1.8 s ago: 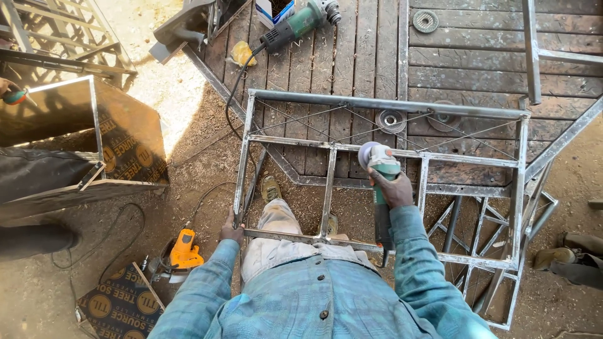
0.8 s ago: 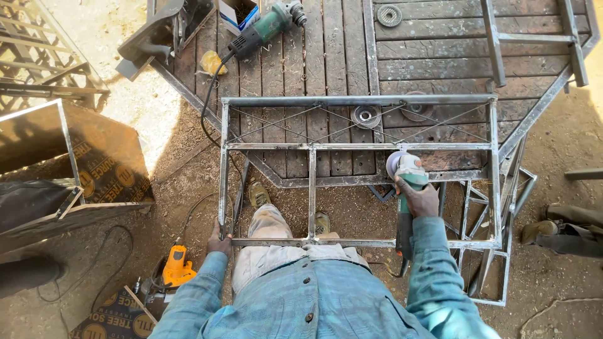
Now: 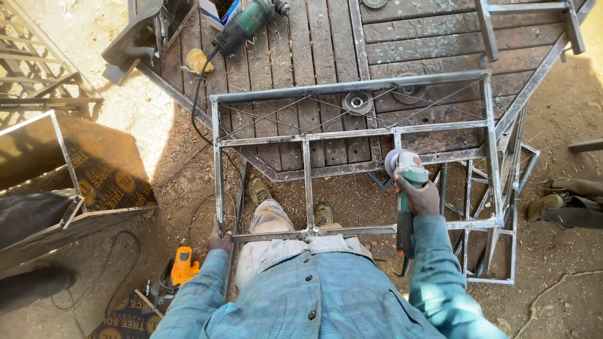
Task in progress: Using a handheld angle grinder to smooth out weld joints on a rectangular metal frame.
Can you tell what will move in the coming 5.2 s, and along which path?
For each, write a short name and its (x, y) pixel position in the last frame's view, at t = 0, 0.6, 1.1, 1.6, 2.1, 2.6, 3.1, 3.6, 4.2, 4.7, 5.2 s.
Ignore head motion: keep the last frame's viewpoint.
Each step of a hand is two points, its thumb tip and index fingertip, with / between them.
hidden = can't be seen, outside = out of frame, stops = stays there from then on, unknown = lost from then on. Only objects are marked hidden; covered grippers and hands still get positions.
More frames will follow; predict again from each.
green angle grinder with sanding disc: (407, 198) (412, 208) (415, 255) (409, 266) (416, 267) (443, 261) (476, 249) (487, 236) (488, 199) (483, 179) (480, 172)
right hand: (392, 175)/(409, 185) (395, 188)/(412, 196) (401, 235)/(419, 243) (393, 255)/(414, 261) (400, 255)/(421, 263) (432, 243)/(446, 255) (475, 224)/(484, 243) (494, 211)/(500, 225) (493, 169)/(505, 183) (484, 152)/(495, 164) (484, 146)/(493, 158)

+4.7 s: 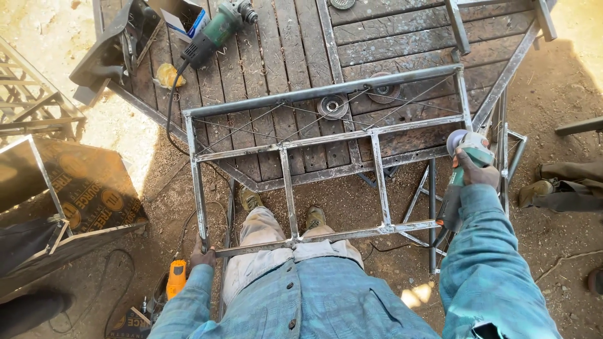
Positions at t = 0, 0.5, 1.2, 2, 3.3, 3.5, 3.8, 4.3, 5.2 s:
green angle grinder with sanding disc: (461, 177) (457, 170) (462, 193) (464, 195) (470, 222) (467, 223) (459, 239) (414, 253) (322, 237)
left hand: (213, 247)/(197, 232) (212, 246)/(196, 231) (210, 246)/(194, 232) (210, 247)/(195, 233) (210, 245)/(195, 233) (209, 245)/(193, 232) (222, 244)/(193, 232) (232, 240)/(192, 225) (228, 250)/(203, 245)
right hand: (459, 150)/(472, 160) (458, 144)/(469, 154) (465, 165)/(475, 177) (467, 168)/(483, 171) (473, 193)/(483, 204) (471, 199)/(482, 205) (458, 212)/(469, 226) (405, 236)/(421, 243) (302, 248)/(328, 235)

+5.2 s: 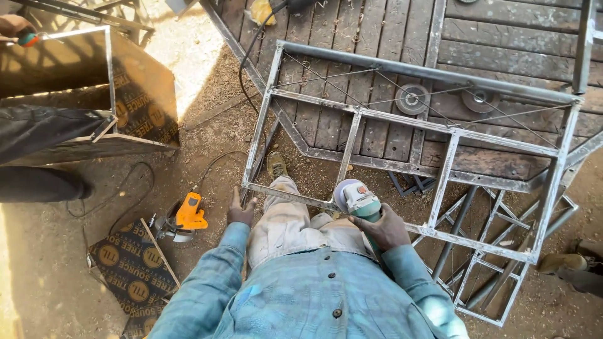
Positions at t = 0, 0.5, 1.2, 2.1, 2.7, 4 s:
green angle grinder with sanding disc: (367, 217) (374, 235) (348, 246) (336, 243) (333, 239) (346, 251)
left hand: (259, 198)/(237, 184) (251, 174)/(248, 167) (255, 175)/(254, 175) (260, 177)/(248, 181) (262, 178)/(252, 184) (261, 192)/(253, 161)
right hand: (346, 219)/(371, 218) (351, 229)/(376, 234) (333, 235)/(353, 245) (320, 234)/(340, 240) (316, 233)/(335, 238) (334, 239)/(346, 245)

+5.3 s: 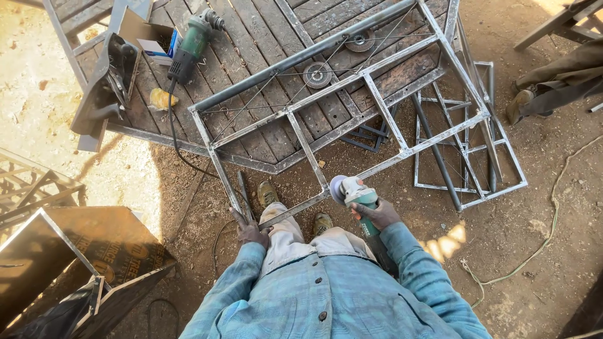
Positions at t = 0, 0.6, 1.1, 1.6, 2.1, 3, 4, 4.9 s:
green angle grinder with sanding disc: (366, 213) (383, 207) (360, 215) (392, 197) (365, 211) (412, 188) (408, 196) (378, 211)
right hand: (352, 205)/(361, 207) (364, 191)/(373, 199) (346, 206)/(356, 208) (378, 183)/(386, 190) (353, 201)/(362, 202) (402, 173)/(410, 181) (391, 178)/(398, 186) (367, 197)/(375, 203)

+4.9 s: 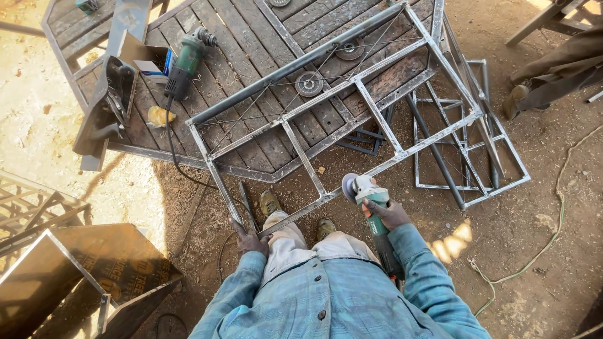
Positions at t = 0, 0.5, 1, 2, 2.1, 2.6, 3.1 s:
green angle grinder with sanding disc: (375, 215) (404, 193) (369, 215) (339, 209) (340, 213) (332, 196) (338, 200)
right hand: (364, 201)/(373, 207) (383, 177)/(394, 190) (353, 204)/(365, 208) (318, 209)/(335, 207) (319, 213)/(338, 210) (313, 204)/(336, 193) (323, 210)/(348, 196)

